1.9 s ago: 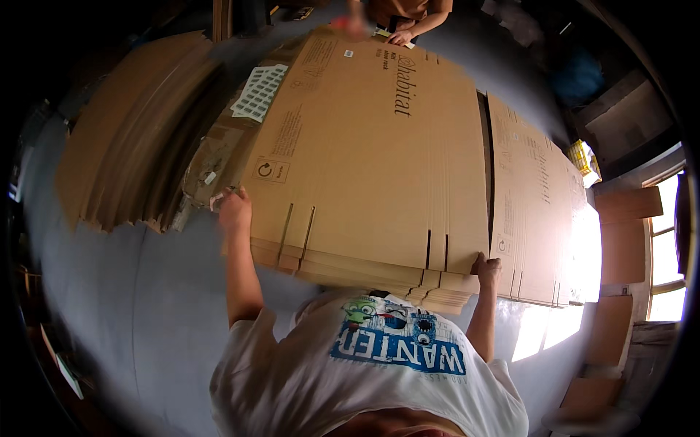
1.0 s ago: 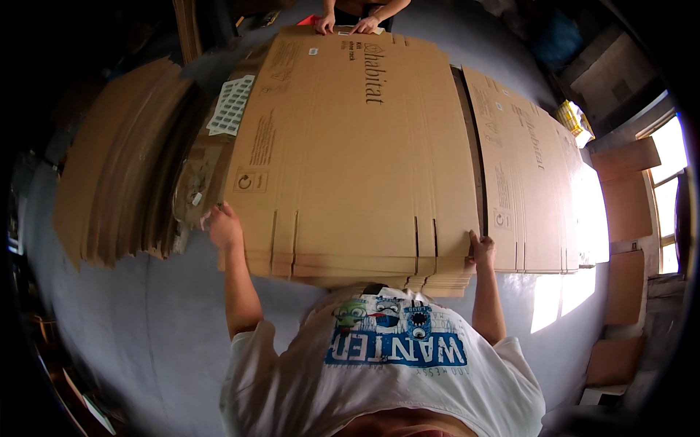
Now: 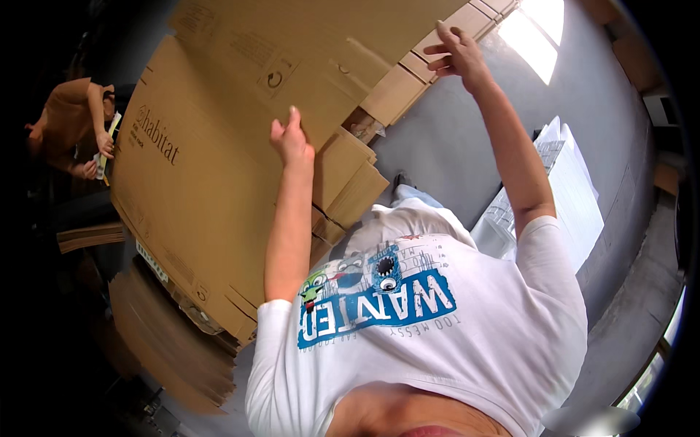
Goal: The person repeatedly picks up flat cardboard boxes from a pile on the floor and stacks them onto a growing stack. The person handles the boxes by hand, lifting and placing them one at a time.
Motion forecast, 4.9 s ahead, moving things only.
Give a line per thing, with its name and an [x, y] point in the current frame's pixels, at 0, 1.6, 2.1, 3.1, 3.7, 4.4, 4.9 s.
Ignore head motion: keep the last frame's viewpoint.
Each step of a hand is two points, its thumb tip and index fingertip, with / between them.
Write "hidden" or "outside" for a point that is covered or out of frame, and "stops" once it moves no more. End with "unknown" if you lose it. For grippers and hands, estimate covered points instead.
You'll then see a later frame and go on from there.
flat habitat cardboard box: [208, 191] [213, 221] [190, 199] outside [373, 1] stops
flat habitat cardboard box: hidden hidden hidden [214, 178] [214, 178] [214, 178] [229, 198]
left hand: [294, 109]/[292, 114] [222, 308]/[221, 314] [215, 302]/[219, 307] [283, 110]/[280, 111] [377, 148]/[366, 132] [340, 253]/[345, 247] [215, 303]/[207, 305]
right hand: [442, 23]/[449, 29] [356, 145]/[367, 140] [364, 130]/[372, 135] [468, 109]/[463, 108] [459, 233]/[449, 219] [421, 232]/[422, 230] [376, 160]/[369, 158]

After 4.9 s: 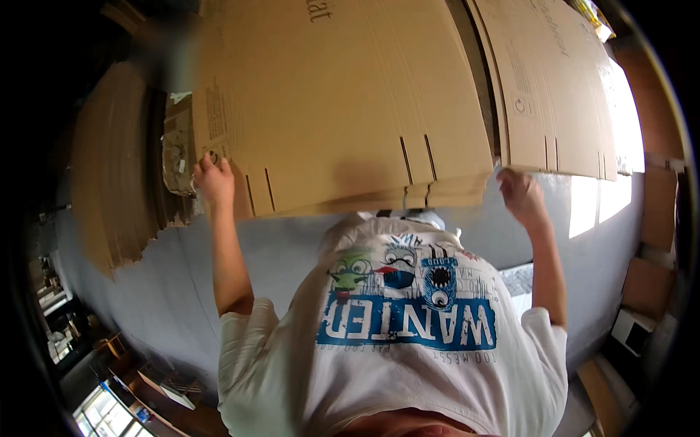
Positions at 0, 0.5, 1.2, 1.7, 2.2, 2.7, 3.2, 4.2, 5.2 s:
flat habitat cardboard box: [334, 87] [335, 131] [400, 50] [506, 99] [552, 60] stops
flat habitat cardboard box: hidden hidden hidden [359, 58] [359, 58] [359, 58] [359, 58] [332, 65] [332, 68]
left hand: [221, 162]/[208, 158] [197, 164]/[193, 171] [214, 126]/[217, 126] [474, 63]/[465, 60] [498, 125]/[488, 112] [426, 227]/[419, 230] [394, 219]/[379, 231] [214, 163]/[207, 163] [210, 163]/[202, 168]
right hand: [503, 183]/[498, 176] [484, 131]/[494, 141] [602, 96]/[591, 98] [498, 235]/[488, 244] [483, 237]/[481, 246] [451, 233]/[447, 247] [449, 223]/[449, 222] [471, 162]/[460, 164] [477, 153]/[490, 156]

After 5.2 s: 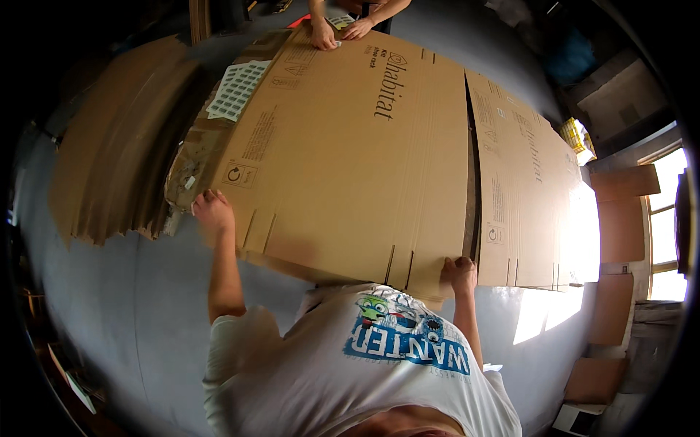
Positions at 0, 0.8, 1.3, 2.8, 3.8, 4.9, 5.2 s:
flat habitat cardboard box: [355, 158] [352, 155] [354, 155] [452, 197] [539, 215] [528, 189] [528, 189]
flat habitat cardboard box: hidden hidden hidden hidden [399, 169] [346, 159] [347, 156]
left hand: [218, 192]/[209, 193] [218, 192]/[211, 193] [218, 192]/[211, 193] [304, 176]/[292, 167] [467, 232]/[465, 224] [205, 195]/[198, 199] [208, 193]/[201, 195]
right hand: [449, 261]/[459, 265] [449, 256]/[455, 262] [449, 258]/[455, 262] [562, 268]/[567, 265] [467, 276]/[492, 258] [455, 256]/[458, 265] [449, 252]/[451, 262]

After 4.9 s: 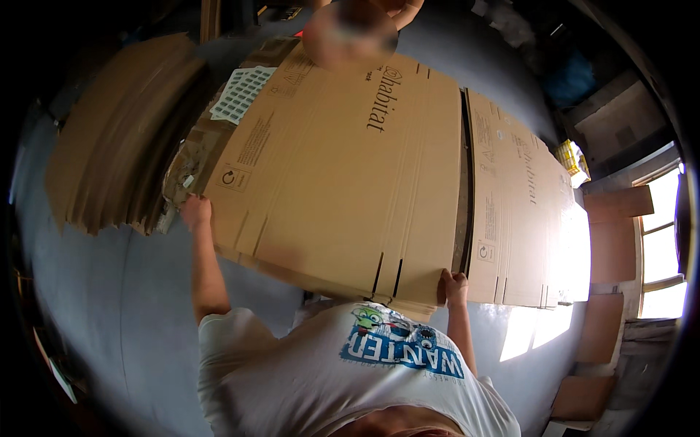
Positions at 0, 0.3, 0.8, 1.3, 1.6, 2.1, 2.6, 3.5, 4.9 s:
flat habitat cardboard box: [345, 169] [346, 167] [345, 170] [345, 170] [345, 169] [344, 170] [346, 170] [435, 188] [520, 209]
left hand: [204, 195]/[196, 198] [207, 194]/[200, 195] [210, 192]/[205, 195] [210, 191]/[205, 194] [211, 190]/[206, 194] [210, 190]/[204, 193] [209, 190]/[204, 194] [282, 188]/[278, 185] [208, 210]/[196, 206]
right hand: [445, 270]/[448, 279] [440, 266]/[441, 276] [442, 267]/[443, 275] [443, 265]/[445, 274] [443, 266]/[445, 275] [441, 266]/[444, 274] [441, 265]/[444, 275] [551, 262]/[548, 260] [439, 279]/[444, 280]

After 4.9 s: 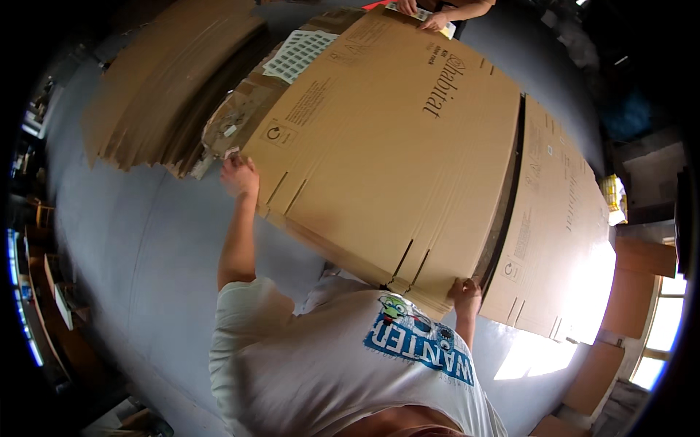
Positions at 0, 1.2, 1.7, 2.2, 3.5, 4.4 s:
flat habitat cardboard box: [388, 153] [392, 147] [390, 146] [391, 145] [394, 147] [439, 159]
left hand: [244, 161]/[232, 156] [252, 150]/[244, 147] [251, 145]/[242, 146] [251, 145]/[243, 145] [254, 143]/[242, 141] [283, 130]/[275, 130]
right hand: [461, 279]/[465, 281] [458, 273]/[463, 284] [458, 273]/[461, 283] [459, 273]/[461, 283] [458, 273]/[461, 283] [546, 273]/[539, 273]

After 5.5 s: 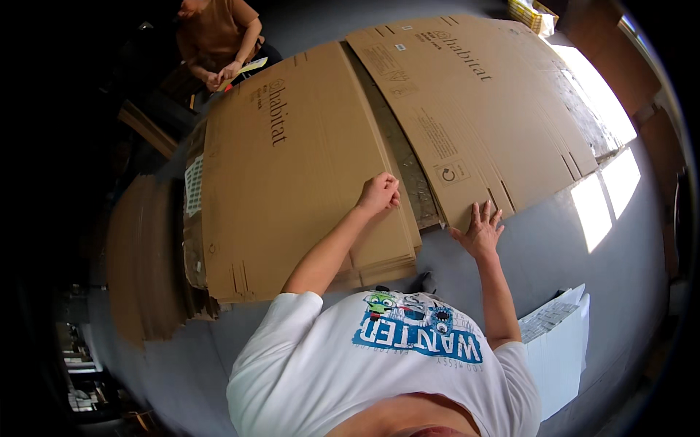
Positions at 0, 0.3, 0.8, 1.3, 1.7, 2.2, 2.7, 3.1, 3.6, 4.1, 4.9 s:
flat habitat cardboard box: [481, 115] [475, 110] [441, 92] stops
flat habitat cardboard box: [295, 175] [295, 175] [301, 193] [295, 187] [300, 187] [279, 183] stops
left hand: [393, 182]/[393, 186] [246, 243]/[237, 243] [208, 268]/[207, 272] [194, 263]/[195, 269] [205, 264]/[204, 271] [208, 267]/[210, 275] stops
right hand: [454, 233]/[477, 203] [456, 231]/[464, 200] [399, 238]/[408, 233] [386, 226]/[408, 230] [396, 223]/[415, 229] [408, 222]/[426, 229] stops

